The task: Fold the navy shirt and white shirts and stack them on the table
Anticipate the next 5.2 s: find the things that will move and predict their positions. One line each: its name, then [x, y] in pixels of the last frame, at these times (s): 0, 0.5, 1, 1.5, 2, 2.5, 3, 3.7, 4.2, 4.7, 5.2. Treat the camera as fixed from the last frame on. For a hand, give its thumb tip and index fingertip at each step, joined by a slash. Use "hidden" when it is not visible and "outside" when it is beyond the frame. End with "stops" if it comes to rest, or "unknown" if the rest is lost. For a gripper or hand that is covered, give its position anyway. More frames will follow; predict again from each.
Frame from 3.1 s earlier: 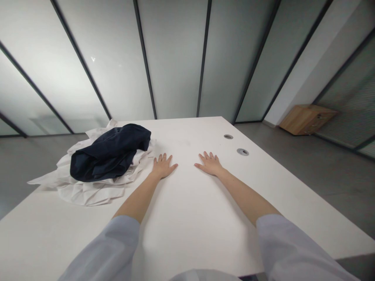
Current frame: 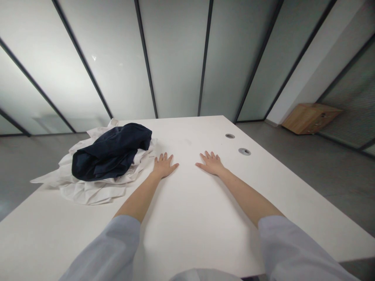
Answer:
navy short-sleeved shirt: [112, 152] [112, 152] [112, 152] [112, 152] [112, 152] [112, 152] [109, 151] [154, 160] [168, 174] [173, 170] [182, 162]

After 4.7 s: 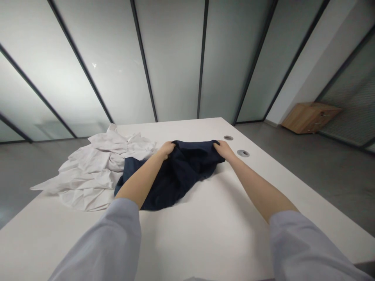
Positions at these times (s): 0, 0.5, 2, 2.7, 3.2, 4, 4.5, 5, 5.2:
navy short-sleeved shirt: [173, 173] [181, 165] [181, 157] [185, 150] [191, 159] [193, 163] [194, 165] [190, 167] [190, 167]
left hand: [177, 147]/[180, 148] [168, 139]/[167, 134] [160, 141]/[158, 141] [179, 151]/[181, 152] [181, 154]/[180, 145] [159, 151]/[155, 145] [183, 159]/[176, 157] [172, 162]/[171, 157] [172, 162]/[170, 157]
right hand: [212, 144]/[211, 147] [214, 132]/[213, 128] [196, 160]/[194, 155] [195, 158]/[194, 159] unknown

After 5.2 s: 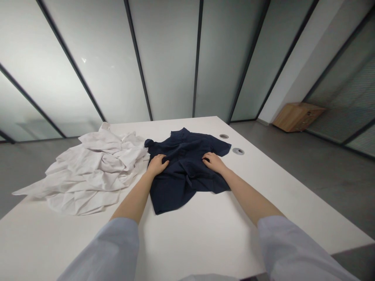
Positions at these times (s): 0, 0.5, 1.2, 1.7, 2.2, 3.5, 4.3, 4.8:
navy short-sleeved shirt: [187, 166] [187, 166] [187, 166] [187, 166] [187, 166] [187, 178] [188, 190] [189, 191]
left hand: [168, 161]/[167, 156] [168, 162]/[167, 157] [168, 162]/[164, 162] [166, 161]/[163, 160] [171, 163]/[165, 158] [178, 160]/[174, 153] stops
right hand: [203, 160]/[201, 160] [203, 160]/[201, 160] [204, 158]/[202, 159] [204, 160]/[202, 160] [203, 159]/[202, 160] [195, 156]/[198, 149] [219, 145]/[218, 144] [227, 145]/[231, 144]

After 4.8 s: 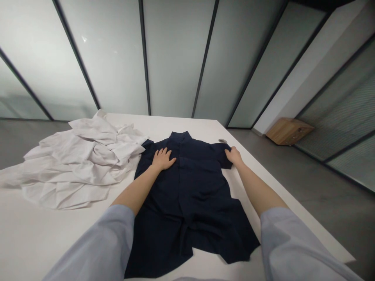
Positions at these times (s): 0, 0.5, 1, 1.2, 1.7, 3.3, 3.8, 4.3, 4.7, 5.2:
left hand: [176, 158]/[171, 151] [179, 159]/[180, 151] [179, 159]/[182, 156] [180, 159]/[182, 156] [178, 162]/[178, 157] [160, 142]/[158, 139] [145, 130]/[145, 128] [145, 138]/[144, 133] [169, 148]/[166, 150] [166, 144]/[162, 143]
right hand: [226, 150]/[229, 150] [231, 153]/[232, 151] [203, 146]/[200, 141] [204, 147]/[201, 144] [208, 158]/[209, 153] [198, 160]/[200, 153] [198, 160]/[200, 153] [197, 158]/[200, 155] [195, 150]/[196, 148] [193, 149]/[194, 146]

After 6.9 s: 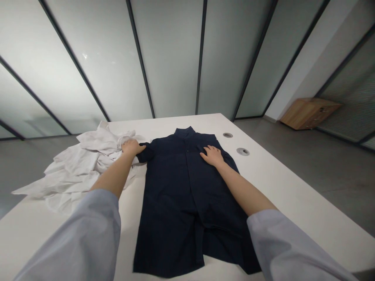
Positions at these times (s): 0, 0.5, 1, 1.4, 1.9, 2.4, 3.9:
navy short-sleeved shirt: [190, 187] [190, 187] [191, 186] [190, 186] [190, 187] [190, 187] [187, 194]
left hand: [146, 147]/[135, 145] [141, 143]/[139, 142] [153, 137]/[155, 134] [166, 143]/[167, 141] [174, 158]/[167, 152] [172, 158]/[166, 150] [165, 142]/[163, 141]
right hand: [201, 153]/[203, 148] [201, 153]/[203, 148] [201, 153]/[204, 148] [201, 153]/[204, 148] [200, 153]/[204, 147] [205, 153]/[206, 148] [203, 141]/[203, 140]

